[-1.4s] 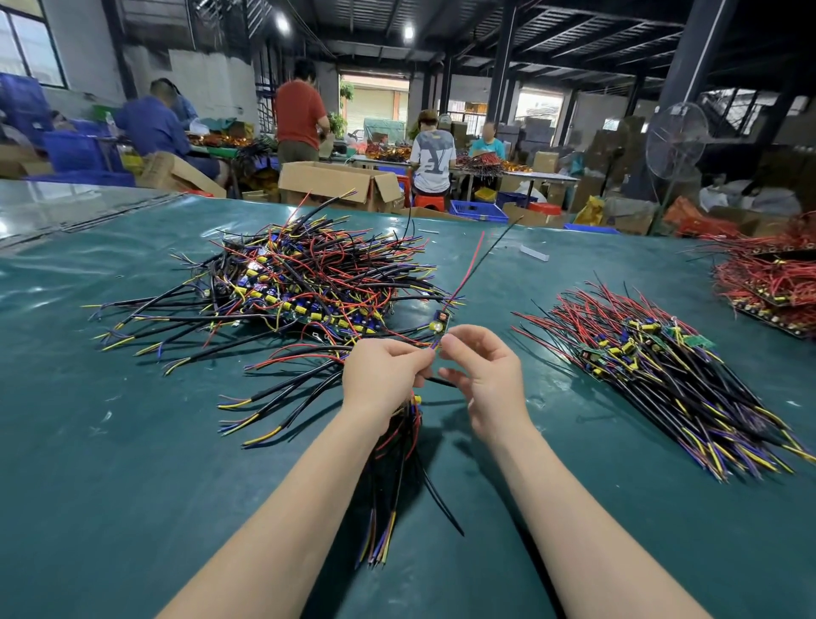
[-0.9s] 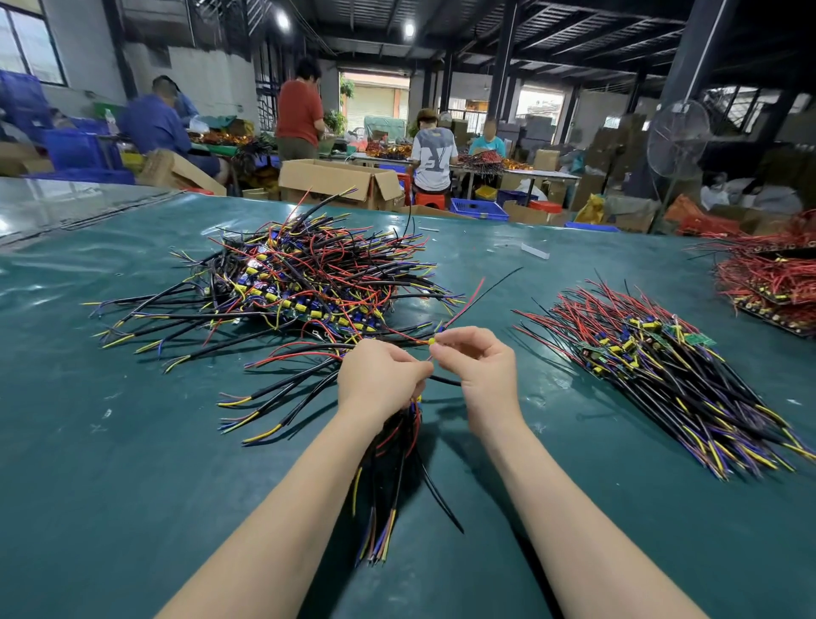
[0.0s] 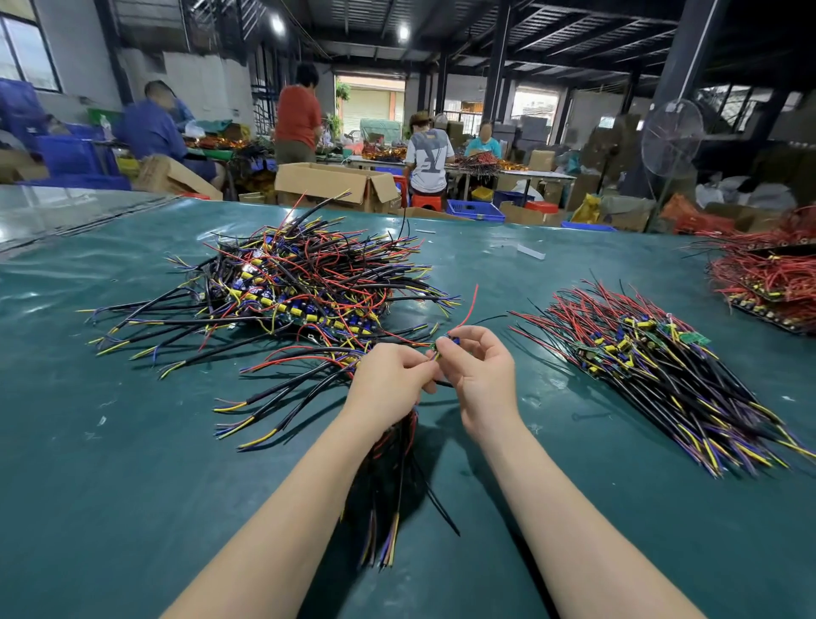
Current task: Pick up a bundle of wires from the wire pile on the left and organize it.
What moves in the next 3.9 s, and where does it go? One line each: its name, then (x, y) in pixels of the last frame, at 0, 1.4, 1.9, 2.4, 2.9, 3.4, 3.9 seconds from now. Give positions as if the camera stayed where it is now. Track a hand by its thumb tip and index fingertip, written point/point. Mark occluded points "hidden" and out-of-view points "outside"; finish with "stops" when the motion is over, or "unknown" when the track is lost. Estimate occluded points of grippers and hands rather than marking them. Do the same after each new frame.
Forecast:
small circuit board with red and black leads and black sleeved cable: (446, 346) (460, 340) (473, 342) (513, 346) (521, 346) (531, 344) (532, 346)
left hand: (438, 360)/(447, 381) (451, 363)/(458, 390) (453, 375)/(464, 394) (469, 407)/(478, 433) (458, 408)/(455, 438) (440, 381)/(446, 413) (462, 394)/(436, 422)
right hand: (438, 342)/(449, 337) (435, 336)/(445, 342) (454, 341)/(458, 346) (494, 335)/(502, 341) (505, 330)/(510, 335) (516, 328)/(520, 333) (521, 333)/(525, 340)

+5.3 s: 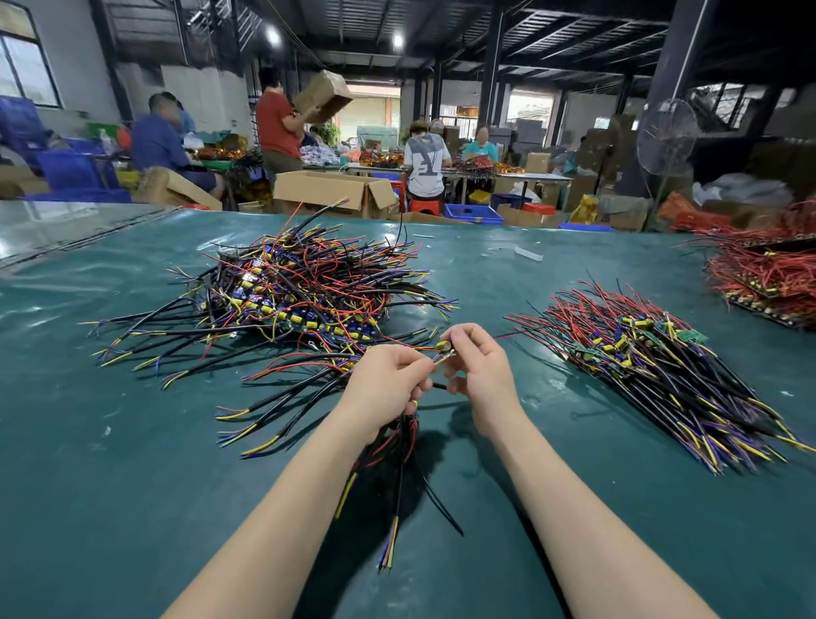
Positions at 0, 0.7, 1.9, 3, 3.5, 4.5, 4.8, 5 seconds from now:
small circuit board with red and black leads and black sleeved cable: (445, 346) (440, 354) (429, 370) (402, 427) (405, 378) (404, 390) (404, 384) (402, 380)
left hand: (426, 362)/(438, 376) (432, 355)/(436, 371) (438, 367)/(446, 378) (435, 420)/(442, 432) (417, 364)/(429, 374) (419, 373)/(422, 391) (419, 368)/(427, 373) (421, 356)/(431, 366)
right hand: (450, 329)/(443, 341) (454, 345)/(480, 352) (425, 352)/(423, 359) (556, 329)/(555, 333) (413, 353)/(412, 354) (416, 358)/(418, 358) (420, 351)/(421, 348) (423, 355)/(425, 348)

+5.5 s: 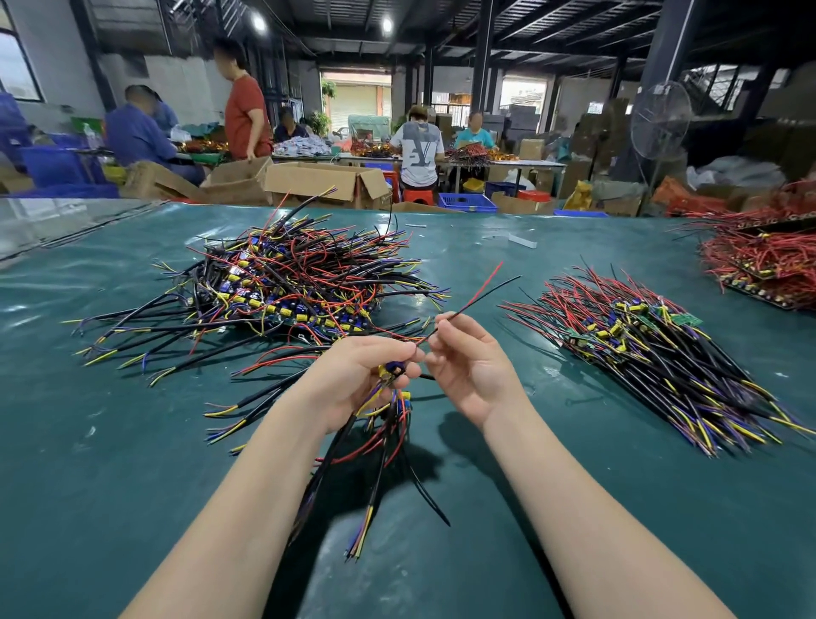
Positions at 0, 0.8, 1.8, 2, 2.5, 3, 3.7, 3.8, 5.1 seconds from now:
small circuit board with red and black leads and black sleeved cable: (391, 370) (386, 377) (396, 407) (384, 397) (387, 383) (398, 391) (364, 350) (353, 344) (378, 381)
left hand: (413, 348)/(421, 359) (410, 358)/(414, 364) (422, 394)/(454, 384) (417, 370)/(429, 382) (407, 355)/(418, 370) (418, 370)/(430, 374) (362, 318)/(366, 323) (343, 310)/(346, 313) (264, 317)/(269, 326)
right hand: (428, 325)/(434, 323) (446, 317)/(440, 324) (470, 331)/(471, 336) (476, 318)/(474, 320) (408, 344)/(405, 344) (455, 324)/(461, 329) (404, 328)/(398, 357) (370, 345)/(371, 366) (379, 397)/(402, 405)

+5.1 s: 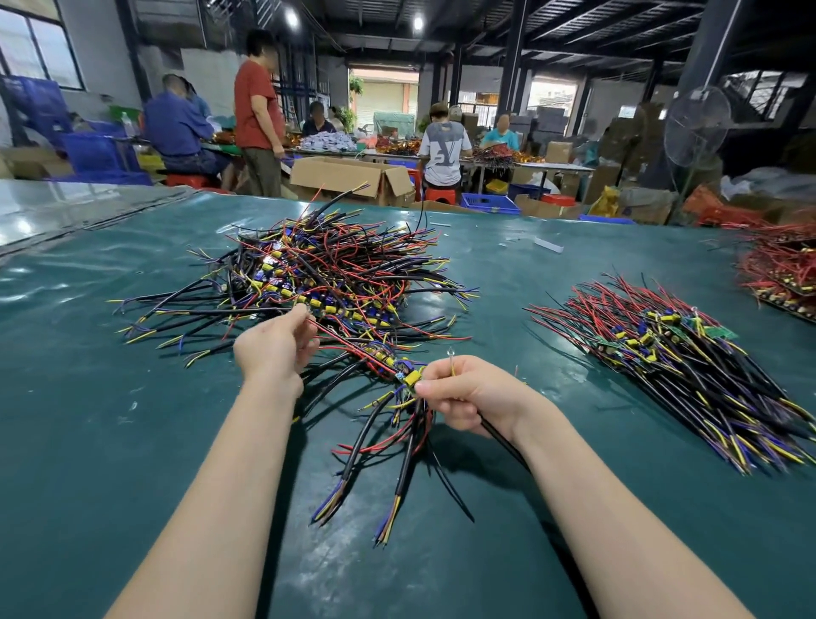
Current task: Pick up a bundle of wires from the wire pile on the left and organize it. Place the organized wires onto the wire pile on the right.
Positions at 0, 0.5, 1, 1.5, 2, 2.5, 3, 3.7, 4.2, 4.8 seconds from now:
small circuit board with red and black leads and black sleeved cable: (411, 375) (395, 362) (413, 335) (396, 332) (312, 313) (318, 309) (413, 317) (608, 281) (609, 358) (609, 358)
small circuit board with red and black leads and black sleeved cable: (389, 365) (389, 365) (389, 365) (389, 365) (389, 365) (389, 365) (389, 365) (389, 365) (431, 368) (458, 312)
left hand: (303, 305)/(307, 314) (274, 292)/(276, 302) (419, 331)/(420, 337) (414, 327)/(406, 343) (329, 296)/(329, 308) (326, 295)/(313, 301) (426, 327)/(422, 325) (418, 335)/(417, 328) (414, 372)/(424, 355) (412, 342)/(418, 322)
right hand: (410, 391)/(436, 400) (429, 370)/(432, 385) (438, 356)/(441, 373) (419, 358)/(414, 372) (418, 385)/(426, 410) (470, 348)/(469, 359) (417, 338)/(399, 296) (607, 290)/(610, 280) (488, 367)/(462, 355) (469, 329)/(461, 313)

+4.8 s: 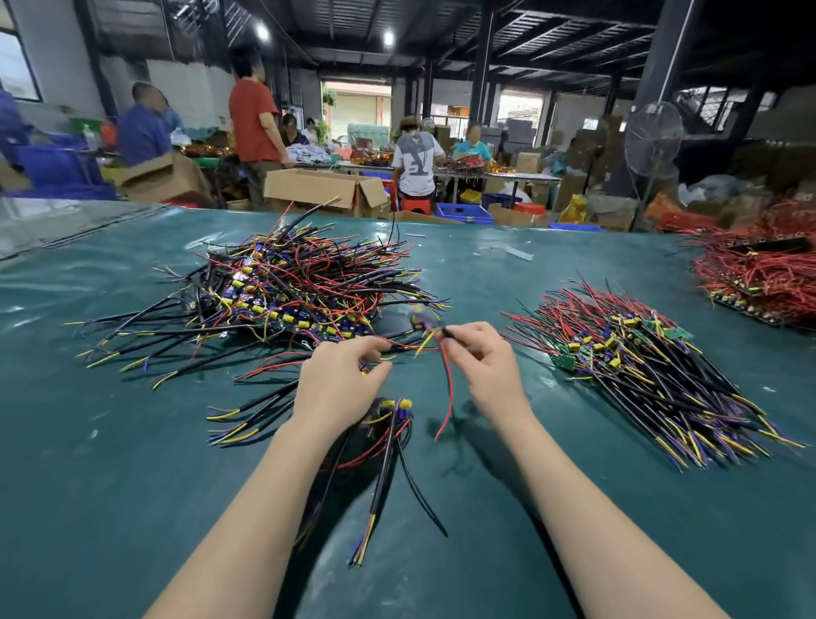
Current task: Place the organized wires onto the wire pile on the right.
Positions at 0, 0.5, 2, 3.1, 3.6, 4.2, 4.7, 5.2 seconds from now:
small circuit board with red and black leads and black sleeved cable: (425, 324) (403, 347) (412, 368) (423, 379) (422, 388) (407, 393) (401, 396) (399, 376)
left hand: (385, 354)/(391, 334) (397, 350)/(394, 354) (413, 348)/(409, 358) (424, 368)/(436, 375) (427, 376)/(433, 381) (414, 383)/(420, 389) (409, 386)/(422, 381) (404, 361)/(411, 366)
right hand: (441, 339)/(433, 323) (439, 348)/(419, 330) (407, 360)/(409, 341) (417, 356)/(414, 354) (424, 357)/(418, 351) (482, 329)/(479, 335) (492, 321)/(484, 320) (409, 354)/(407, 354)

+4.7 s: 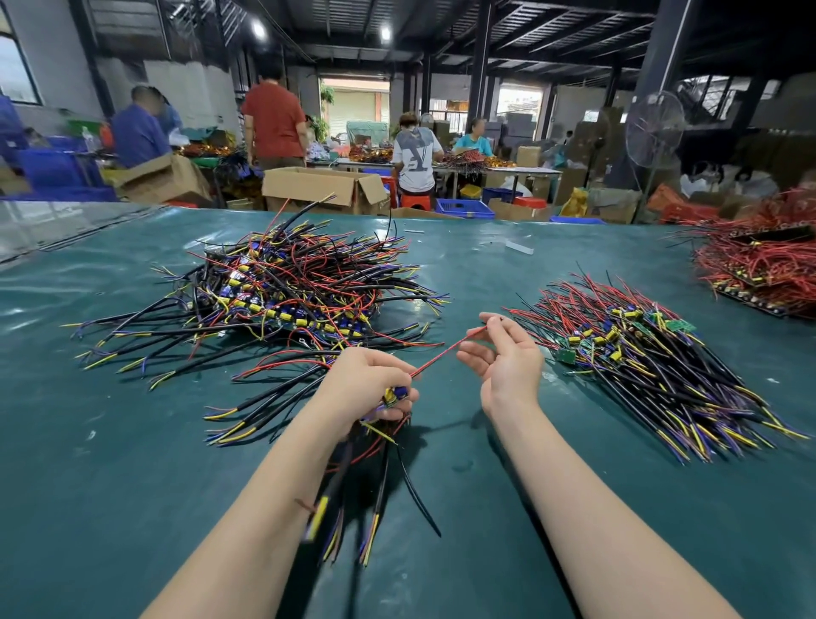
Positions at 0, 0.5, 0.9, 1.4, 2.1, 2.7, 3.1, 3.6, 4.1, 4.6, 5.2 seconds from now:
small circuit board with red and black leads and black sleeved cable: (394, 394) (391, 374) (397, 376) (406, 388) (384, 379) (398, 372) (426, 407) (375, 338) (371, 329) stops
left hand: (405, 383)/(417, 379) (399, 359)/(406, 363) (405, 368)/(413, 368) (415, 381)/(424, 386) (391, 369)/(399, 369) (402, 361)/(412, 360) (438, 400)/(442, 410) (376, 322)/(370, 324) (366, 322)/(337, 324) (362, 323)/(367, 318) (384, 324)/(365, 313)
right hand: (488, 317)/(479, 316) (404, 351)/(402, 352) (415, 348)/(418, 346) (500, 330)/(502, 330) (491, 321)/(488, 327) (402, 351)/(408, 352) (490, 325)/(497, 325) (393, 340)/(383, 379) (400, 352)/(400, 347) (393, 355)/(400, 353) (381, 359)/(375, 361)

